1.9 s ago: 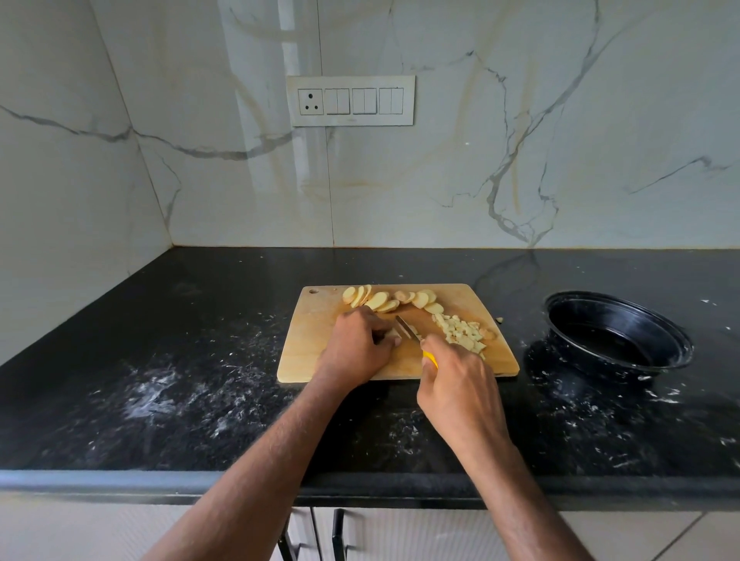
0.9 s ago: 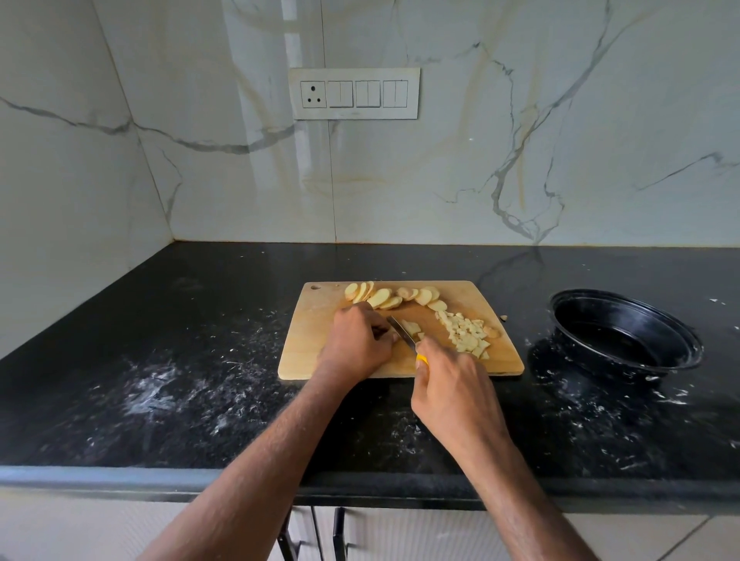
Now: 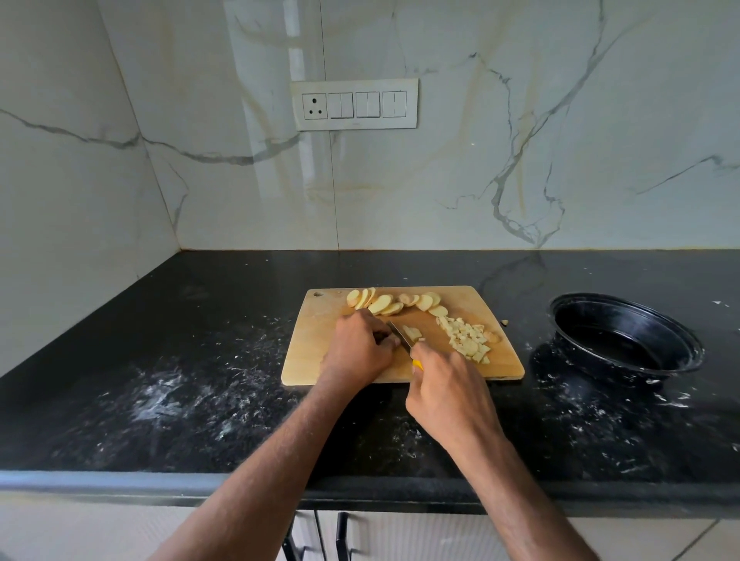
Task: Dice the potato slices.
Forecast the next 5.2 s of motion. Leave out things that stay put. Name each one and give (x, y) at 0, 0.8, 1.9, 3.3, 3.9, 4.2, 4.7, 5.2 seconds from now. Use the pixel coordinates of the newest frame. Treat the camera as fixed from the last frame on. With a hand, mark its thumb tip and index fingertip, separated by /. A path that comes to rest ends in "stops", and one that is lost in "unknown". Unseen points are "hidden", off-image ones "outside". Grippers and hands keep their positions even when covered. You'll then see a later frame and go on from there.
yellow-handled knife: (410, 350) (425, 352) (402, 366) (453, 347) (456, 337) (467, 334) (461, 332) (459, 333)
potato slice cut into pieces: (406, 335) (395, 333) (420, 333) hidden hidden hidden hidden hidden
left hand: (393, 331)/(393, 329) (379, 324)/(384, 323) (348, 309)/(363, 307) (369, 333)/(378, 333) (376, 326)/(379, 327) (397, 319)/(398, 313) (412, 306)/(416, 288) (405, 294)/(414, 298)
right hand: (410, 364)/(407, 349) (426, 366)/(428, 359) (404, 379)/(401, 369) (458, 362)/(457, 356) (462, 351)/(463, 346) (469, 350)/(474, 341) (462, 343)/(469, 336) (461, 342)/(470, 340)

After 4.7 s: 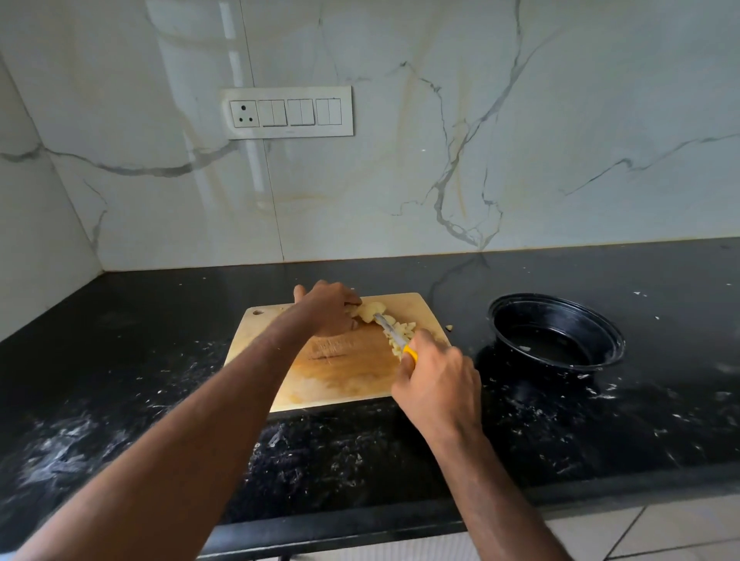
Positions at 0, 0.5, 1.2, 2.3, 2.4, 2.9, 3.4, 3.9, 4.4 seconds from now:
yellow-handled knife: (401, 344) (399, 345) (386, 358) (365, 371) (365, 372) (360, 371) (356, 374) (367, 393) (367, 370)
small potato slices: (356, 311) (358, 318) hidden (339, 360) stops
left hand: (356, 318)/(361, 299) (347, 306)/(357, 310) (358, 362)/(361, 341) (345, 360)/(343, 346) (344, 358)/(343, 346) (343, 359)/(347, 329) (346, 357)/(358, 342) (343, 356)/(355, 351) (344, 360)/(342, 321)
right hand: (402, 355)/(410, 347) (401, 354)/(410, 352) (391, 370)/(397, 367) (365, 382)/(362, 364) (362, 382)/(359, 365) (358, 377)/(355, 355) (356, 389)/(350, 373) (367, 410)/(360, 384) (365, 377)/(365, 367)

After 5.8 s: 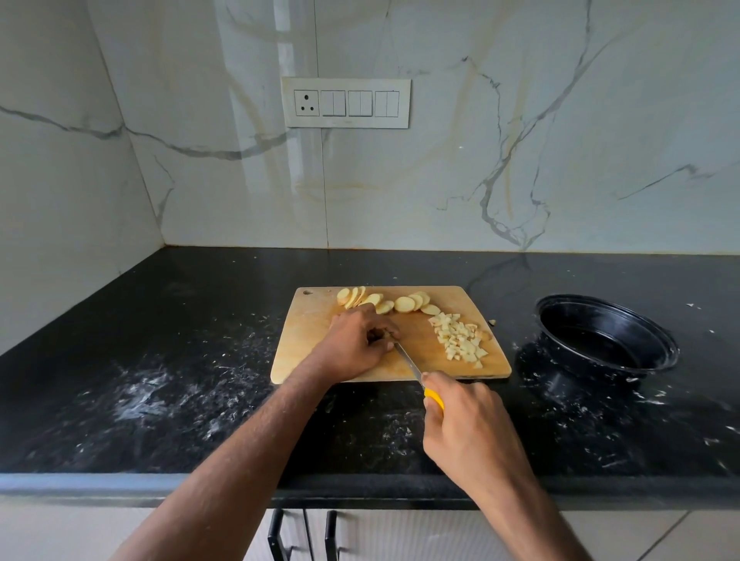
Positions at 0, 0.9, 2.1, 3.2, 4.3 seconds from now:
yellow-handled knife: (421, 379) (408, 355) (420, 380) (401, 355) (417, 375)
left hand: (393, 342)/(401, 333) (386, 347)/(382, 306) (389, 343)/(395, 332) (382, 345)/(380, 302) (382, 340)/(391, 332)
right hand: (422, 396)/(416, 374) (409, 363)/(409, 355) (424, 397)/(417, 378) (401, 369)/(397, 348) (418, 392)/(414, 379)

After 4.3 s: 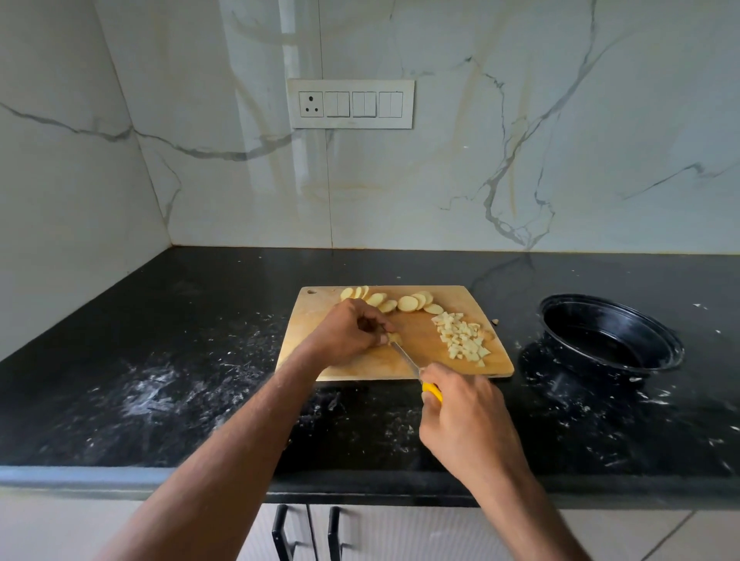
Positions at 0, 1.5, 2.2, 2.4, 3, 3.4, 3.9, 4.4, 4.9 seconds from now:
yellow-handled knife: (420, 374) (417, 346) (409, 344) (415, 341) (411, 344) (406, 344) (407, 346) stops
right hand: (421, 391)/(417, 378) (414, 365)/(415, 344) (415, 376)/(412, 337) (415, 374)/(416, 338) (413, 372)/(408, 347) (408, 373)/(403, 350) stops

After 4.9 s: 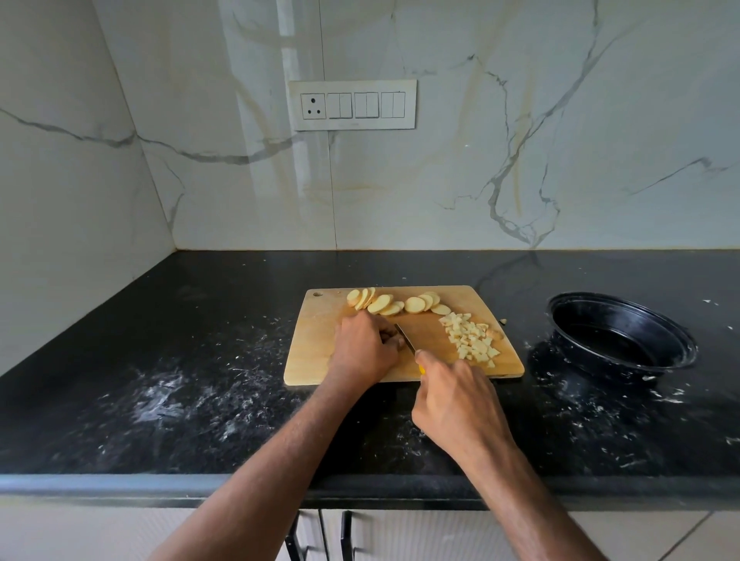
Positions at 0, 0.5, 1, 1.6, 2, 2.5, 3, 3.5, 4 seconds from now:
yellow-handled knife: (414, 353) (419, 358) (429, 355) (421, 357) (421, 359) (414, 355) (411, 350) (428, 356) (419, 358)
left hand: (399, 336)/(398, 337) (393, 334)/(389, 348) (396, 333)/(393, 329) (399, 335)/(392, 334) (396, 336)/(393, 333) (397, 336)/(396, 333) (396, 335)/(397, 338) (389, 335)/(390, 333) (391, 332)/(386, 327)
right hand: (415, 377)/(409, 347) (420, 374)/(413, 348) (429, 376)/(423, 351) (417, 373)/(413, 344) (419, 372)/(415, 349) (411, 366)/(408, 344) (413, 373)/(407, 349) (426, 375)/(428, 352) (419, 377)/(416, 355)

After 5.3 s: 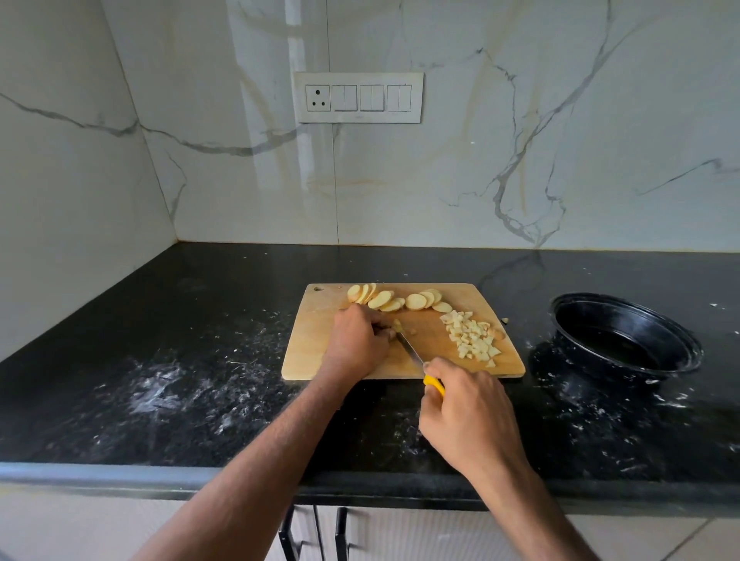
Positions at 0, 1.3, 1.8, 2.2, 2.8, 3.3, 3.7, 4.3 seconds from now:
yellow-handled knife: (423, 369) (428, 345) (452, 327) (454, 328) (454, 328) (453, 331) (445, 336) (445, 340)
small potato slices: (397, 330) (440, 327) (440, 327) (440, 327) (440, 327) (440, 327) hidden hidden
round potato slice: (415, 301) (415, 301) (415, 301) (415, 301) (418, 302) (419, 327) (408, 333) (404, 333)
left hand: (390, 330)/(389, 323) (382, 319)/(385, 317) (387, 324)/(391, 323) (413, 300)/(416, 284) (413, 296)/(422, 282) (409, 324)/(428, 326) (417, 332)/(408, 319) (414, 338)/(410, 319)
right hand: (421, 383)/(419, 366) (422, 365)/(424, 343) (450, 344)/(450, 327) (451, 348)/(452, 332) (449, 342)/(452, 327) (447, 346)/(447, 330) (440, 349)/(440, 329) (444, 354)/(440, 317)

